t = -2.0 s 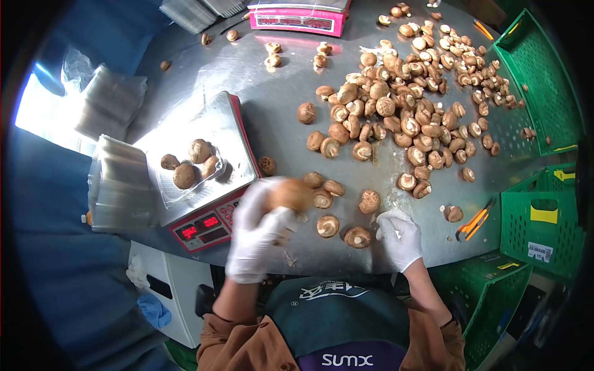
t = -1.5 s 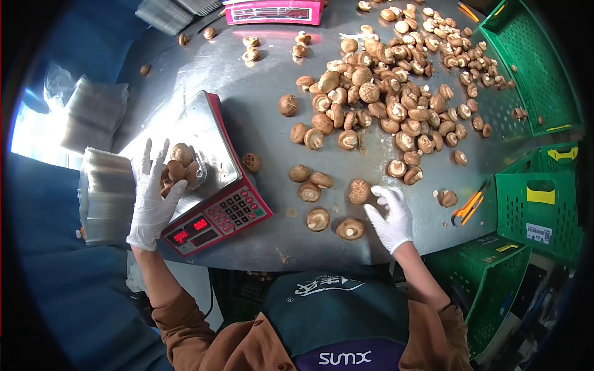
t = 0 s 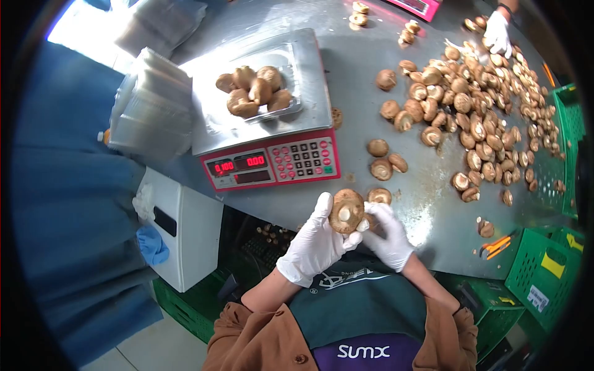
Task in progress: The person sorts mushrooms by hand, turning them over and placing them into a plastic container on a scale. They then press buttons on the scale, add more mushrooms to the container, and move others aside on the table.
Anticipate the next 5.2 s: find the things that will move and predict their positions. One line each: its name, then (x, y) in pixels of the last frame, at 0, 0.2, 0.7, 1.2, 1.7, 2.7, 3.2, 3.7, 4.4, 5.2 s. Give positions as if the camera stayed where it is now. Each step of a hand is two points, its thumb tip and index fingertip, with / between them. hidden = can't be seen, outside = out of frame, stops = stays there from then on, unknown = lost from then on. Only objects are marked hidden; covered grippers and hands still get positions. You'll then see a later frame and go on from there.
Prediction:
large mushroom with pale stem: (346, 211) (306, 205) (319, 227) hidden hidden hidden hidden hidden hidden hidden
round brown mushroom: (379, 198) (379, 198) (379, 198) (380, 198) (419, 206) (436, 223) (437, 230) (443, 186) (413, 165) (478, 218)
brown mushroom with short stem: (381, 169) (381, 169) (381, 169) (381, 169) (401, 187) (365, 195) (391, 193) (375, 182) (391, 194) (414, 210)
flat brown mushroom: (398, 163) (398, 163) (398, 163) (398, 163) (398, 163) (398, 163) (419, 168) (388, 167) (406, 182) (429, 203)
smooth tan mushroom: (390, 109) (390, 109) (390, 109) (390, 109) (390, 109) (390, 109) (390, 109) (390, 109) (417, 137) (457, 189)
left hand: (315, 193)/(352, 197) (277, 194)/(310, 191) (297, 217)/(326, 213) (350, 206)/(356, 193) (403, 199)/(415, 173) (378, 176)/(382, 177) (425, 166)/(429, 158) (397, 149)/(399, 153) (392, 123)/(391, 105) (457, 181)/(464, 186)
right hand: (355, 235)/(358, 208) (307, 271)/(300, 246) (385, 210)/(384, 205) (380, 213)/(384, 190) (435, 215)/(428, 196) (452, 212)/(443, 202) (440, 211)/(437, 203) (434, 168)/(429, 163) (411, 175)/(416, 146) (470, 201)/(476, 188)

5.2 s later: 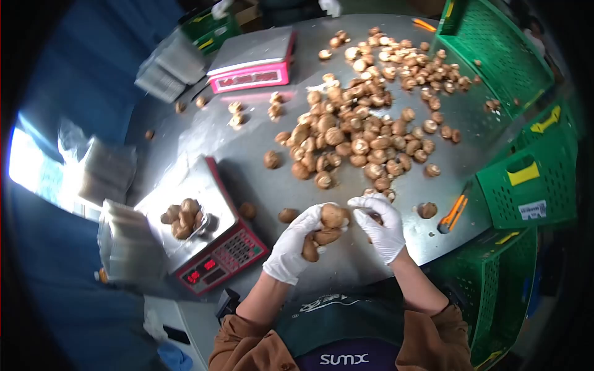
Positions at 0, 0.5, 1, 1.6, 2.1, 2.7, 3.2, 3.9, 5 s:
round brown mushroom: (375, 221) (350, 241) (334, 217) (338, 215) (245, 310) hidden hidden hidden hidden
small brown mushroom: (288, 215) (288, 215) (288, 215) (288, 215) (288, 215) (285, 215) (282, 215) (281, 251) (264, 277)
brown mushroom with short stem: (310, 249) (299, 270) (301, 273) (253, 298) (212, 315) (219, 310) (235, 295) (243, 297) (249, 319)
flat brown mushroom: (326, 237) (314, 253) (313, 258) (284, 270) (219, 298) (224, 294) (245, 276) (255, 279) hidden
smooth tan mushroom: (332, 216) (319, 232) (319, 237) hidden hidden hidden hidden hidden hidden
mushroom with scarred cap: (247, 211) (247, 211) (247, 211) (247, 211) (247, 211) (246, 212) (264, 209) (243, 263) (244, 291)
left hand: (319, 214)/(336, 210) (302, 232)/(317, 225) (309, 243)/(315, 232) (289, 263)/(288, 250) (204, 290)/(206, 275) (209, 287)/(213, 277) (231, 267)/(236, 255) (232, 272)/(245, 257) (241, 297)/(240, 283)
right hand: (354, 216)/(351, 203) (327, 227)/(326, 220) (319, 238)/(317, 223) (332, 225)/(335, 208) (260, 318)/(247, 299) (256, 217)/(243, 200) (260, 226)/(259, 193) (267, 231)/(253, 237) (263, 291)/(254, 259)

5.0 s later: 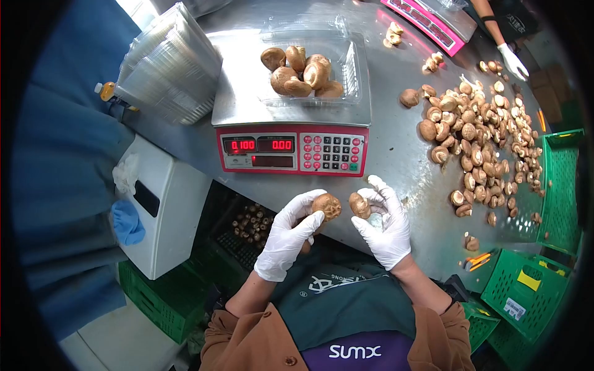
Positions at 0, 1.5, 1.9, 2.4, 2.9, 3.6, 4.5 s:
small brown mushroom: (359, 205) (382, 211) (383, 210) (384, 197) (406, 186) (428, 183) hidden
brown mushroom with short stem: (305, 245) hidden (326, 231) hidden hidden hidden hidden
flat brown mushroom: hidden (325, 215) (339, 212) hidden hidden hidden hidden
mushroom with scarred cap: (326, 207) (348, 201) (350, 189) (347, 181) (342, 43) hidden hidden
cluster of brown mushrooms: hidden (448, 125) (448, 125) (448, 125) (448, 125) (448, 125) (456, 134)
left hand: (324, 214)/(322, 193) (345, 213)/(343, 186) (346, 196)/(343, 178) (346, 186)/(346, 173) (328, 68)/(335, 36) (443, 185)/(441, 164) (450, 133)/(467, 117)
right hand: (354, 221)/(370, 180) (365, 203)/(365, 199) (368, 200)/(369, 192) (364, 198)/(361, 186) (418, 160)/(404, 172) (426, 198)/(454, 169) (461, 148)/(468, 133)

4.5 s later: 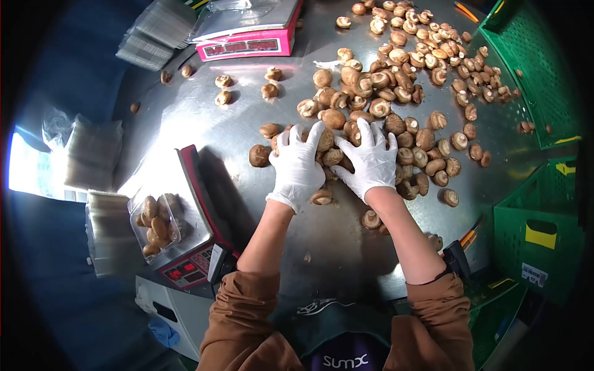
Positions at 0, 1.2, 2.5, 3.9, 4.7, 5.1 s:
cluster of brown mushrooms: (332, 148) (317, 204) stops
handful of brown mushrooms: hidden hidden hidden (382, 165) (354, 184) (381, 187)
left hand: (309, 167)/(321, 128) (261, 303)/(261, 281) (296, 149)/(291, 130) (294, 201)/(276, 182) (275, 223)/(267, 209) (339, 173)/(328, 154)
right hand: (337, 169)/(339, 141) (283, 286)/(287, 276) (299, 228)/(303, 211) (361, 155)/(355, 144) (338, 196)/(342, 164) (363, 199)/(377, 161)

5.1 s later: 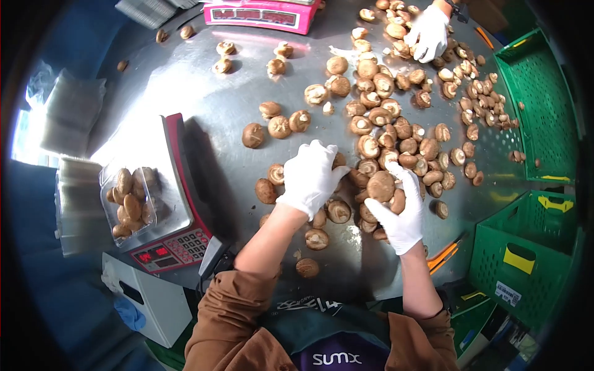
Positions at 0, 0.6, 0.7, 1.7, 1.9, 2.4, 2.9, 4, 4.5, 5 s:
handful of brown mushrooms: (386, 191) (343, 212) (337, 212) (147, 189) (143, 193) (152, 201) stops
handful of pale-stemmed mushrooms: (336, 162) (299, 211) (295, 212) (129, 203) (134, 200) (140, 198) (127, 190) (116, 205) stops
left hand: (343, 169)/(334, 147) (273, 215)/(299, 191) (285, 229)/(292, 201) (113, 219)/(95, 197) (116, 221)/(102, 204) (113, 212)/(102, 190) (111, 213)/(107, 188) (171, 292)/(173, 291) (97, 281)/(96, 276) (86, 185)/(96, 170)
right hand: (369, 202)/(390, 165) (318, 233)/(337, 194) (316, 233)/(326, 195) (139, 206)/(119, 179) (132, 208)/(114, 187) (136, 204)/(125, 190) (293, 216)/(290, 207) (293, 228)/(289, 218) (263, 227)/(258, 219) (209, 232)/(202, 223)

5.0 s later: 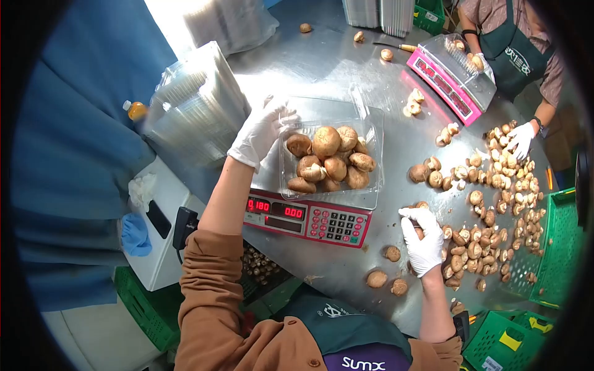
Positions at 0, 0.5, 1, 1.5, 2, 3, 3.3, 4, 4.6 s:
clear plastic clamshell container: (329, 161) (327, 156) (327, 152) (316, 150) (318, 151) (331, 160) (332, 160) (324, 160) (324, 160)
handful of brown mushrooms: (360, 170) (360, 170) (360, 170) (360, 170) (360, 170) (360, 170) (360, 170) (360, 170) (337, 170)
handful of pale-stemmed mushrooms: (299, 144) (299, 144) (299, 144) (299, 144) (299, 144) (299, 144) (303, 148) (282, 160) (264, 188)
left hand: (280, 95)/(284, 92) (286, 189)/(274, 165) (274, 173)/(269, 155) (243, 143)/(241, 126) (300, 190)/(300, 151) (268, 95)/(268, 80) (294, 152)/(300, 133) (273, 174)/(261, 152) (264, 202)/(246, 187)
right hand: (405, 223)/(404, 213) (380, 177)/(379, 167) (381, 188)/(379, 182) (409, 174)/(402, 172) (373, 187)/(386, 159) (365, 186)/(379, 162) (364, 184)/(380, 164) (410, 167)/(412, 155) (315, 173)/(324, 149)

